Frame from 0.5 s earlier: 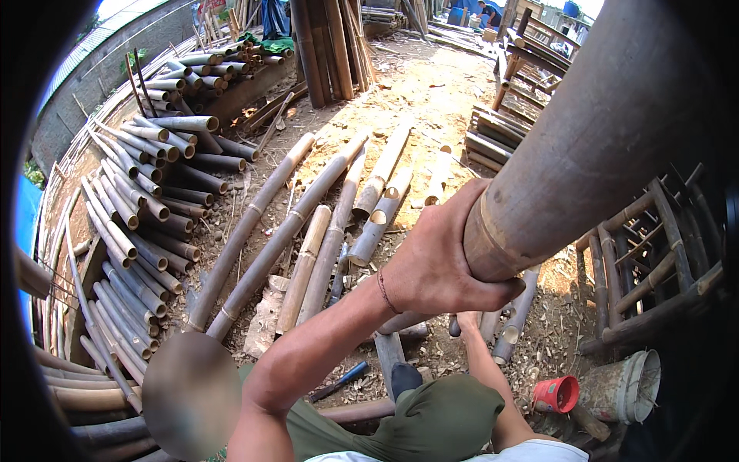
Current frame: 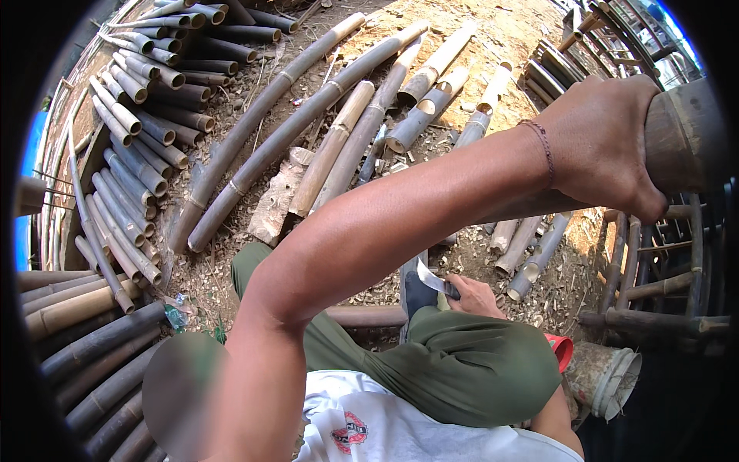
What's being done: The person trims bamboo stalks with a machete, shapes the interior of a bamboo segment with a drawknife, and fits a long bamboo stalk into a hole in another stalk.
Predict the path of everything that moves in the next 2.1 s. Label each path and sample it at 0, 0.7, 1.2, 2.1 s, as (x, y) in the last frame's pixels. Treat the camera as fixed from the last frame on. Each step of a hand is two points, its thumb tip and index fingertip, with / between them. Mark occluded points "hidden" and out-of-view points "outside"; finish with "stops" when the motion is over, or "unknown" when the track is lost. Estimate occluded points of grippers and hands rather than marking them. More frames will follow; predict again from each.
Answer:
long thick dark bamboo stalk: (676, 141) (677, 157) (532, 205) (515, 157)
dark-handled curved knife: (436, 281) (447, 265) (456, 249) (456, 249)
left hand: (647, 207)/(643, 131) (637, 229)/(621, 158) (500, 240)/(497, 169) (392, 283)/(389, 214)
right hand: (451, 298)/(450, 279) (500, 241)/(503, 229) (499, 235)/(508, 215) (644, 73)/(592, 40)

